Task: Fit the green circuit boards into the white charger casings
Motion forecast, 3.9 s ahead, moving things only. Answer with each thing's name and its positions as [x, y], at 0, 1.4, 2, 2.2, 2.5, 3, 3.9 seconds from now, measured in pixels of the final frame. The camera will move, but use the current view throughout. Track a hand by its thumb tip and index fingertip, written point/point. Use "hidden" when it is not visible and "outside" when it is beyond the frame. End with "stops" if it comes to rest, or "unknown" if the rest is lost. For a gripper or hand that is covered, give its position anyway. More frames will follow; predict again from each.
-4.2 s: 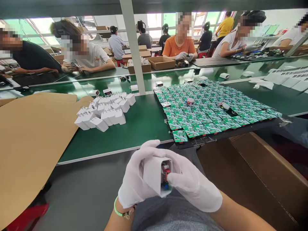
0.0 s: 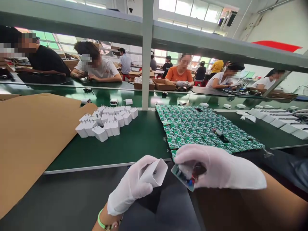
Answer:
white charger casing: [154, 174] [165, 191] [173, 199] [172, 200] [172, 200] [174, 193] [177, 198]
green circuit board with gray putty: [185, 174] [186, 194] [198, 203] [198, 205] [197, 206] [192, 207] [195, 215]
left hand: [156, 185]/[158, 169] [181, 225]/[167, 183] outside/[169, 184] outside/[168, 184] outside/[167, 185] outside/[172, 182] outside/[176, 187]
right hand: [189, 182]/[175, 165] [182, 212]/[185, 172] [194, 223]/[197, 181] outside/[200, 182] outside/[201, 184] outside/[189, 186] outside/[203, 199]

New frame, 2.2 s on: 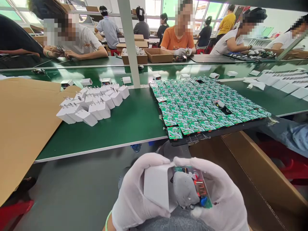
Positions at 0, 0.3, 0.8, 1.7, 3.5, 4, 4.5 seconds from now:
white charger casing: [158, 187] [156, 190] [156, 188] [155, 194] [136, 141] [143, 80] [135, 80]
green circuit board with gray putty: [190, 188] [189, 189] [184, 187] [188, 195] [157, 127] hidden hidden
left hand: [175, 218]/[160, 164] [174, 217]/[158, 165] [179, 222]/[164, 162] [181, 226]/[168, 167] [155, 127]/[165, 119] [167, 69]/[165, 67] [179, 87]/[177, 86]
right hand: [193, 214]/[195, 163] [192, 220]/[195, 164] [181, 210]/[182, 166] [195, 218]/[198, 179] unknown

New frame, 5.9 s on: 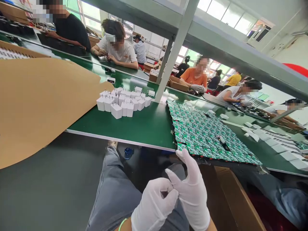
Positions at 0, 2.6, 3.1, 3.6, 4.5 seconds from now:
white charger casing: hidden [124, 110] [126, 109] [128, 108] [154, 175]
green circuit board with gray putty: [221, 139] [220, 138] [214, 149] [201, 168] [182, 167]
right hand: [172, 167]/[182, 150] [222, 141]/[216, 137] unknown

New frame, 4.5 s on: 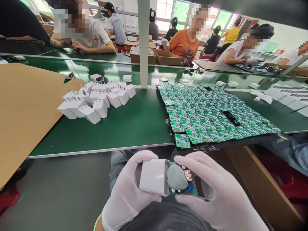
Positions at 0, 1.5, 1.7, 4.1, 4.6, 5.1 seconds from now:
white charger casing: [154, 177] [156, 194] [159, 198] hidden hidden hidden
green circuit board with gray putty: [181, 178] [167, 193] [165, 187] hidden hidden hidden
white charger casing: [100, 108] [100, 108] [100, 108] hidden [106, 109] [135, 144]
left hand: [168, 201]/[154, 159] [168, 198]/[164, 169] [168, 194]/[169, 184] [102, 113]/[106, 104] [106, 108]/[108, 107] [135, 149]/[134, 132]
right hand: [180, 187]/[176, 161] [170, 188]/[152, 157] [169, 188]/[154, 157] unknown

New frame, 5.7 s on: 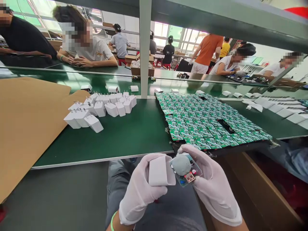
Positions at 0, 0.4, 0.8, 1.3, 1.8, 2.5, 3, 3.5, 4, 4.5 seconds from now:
white charger casing: [161, 171] [161, 173] [160, 181] [159, 183] [157, 186] [157, 194] [157, 198] [164, 199] [161, 187] [161, 194]
green circuit board with gray putty: [185, 169] [191, 173] [183, 181] [182, 178] [179, 185] [181, 197] [169, 196] [174, 198] [175, 194] [176, 190]
left hand: [161, 188]/[163, 159] [164, 188]/[161, 159] [169, 193]/[161, 166] [167, 198]/[162, 168] [167, 216]/[159, 169] [171, 212]/[162, 175] [171, 206]/[158, 178] [174, 211]/[165, 177] [150, 189]/[163, 177] [148, 191]/[162, 184]
right hand: [188, 175]/[183, 150] [201, 167]/[182, 157] [186, 166]/[174, 162] [187, 164]/[180, 163] [183, 208]/[180, 166] [180, 220]/[180, 177] outside/[169, 171] [171, 192]/[152, 175] [172, 185]/[174, 190] [178, 184]/[181, 191]

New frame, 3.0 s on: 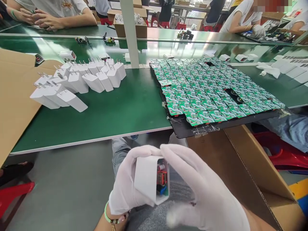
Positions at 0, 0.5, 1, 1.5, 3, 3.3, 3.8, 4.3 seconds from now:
white charger casing: [149, 180] [158, 180] [155, 167] [155, 173] [146, 188] [149, 191] [147, 190] [148, 188]
green circuit board with gray putty: [162, 179] [169, 180] [170, 174] [172, 169] [173, 191] [169, 194] [176, 195] [161, 186]
left hand: [166, 187]/[151, 158] [170, 185]/[159, 157] [144, 167]/[157, 157] [141, 170]/[155, 164] [161, 191]/[153, 164] [157, 186]/[155, 166] [167, 203]/[153, 164] [171, 206]/[154, 161]
right hand: [165, 222]/[162, 152] [164, 177]/[142, 156] [167, 163]/[170, 168] [174, 161]/[178, 169] [169, 219]/[171, 164] [165, 214]/[167, 166] [178, 221]/[181, 171] [175, 197]/[165, 148]

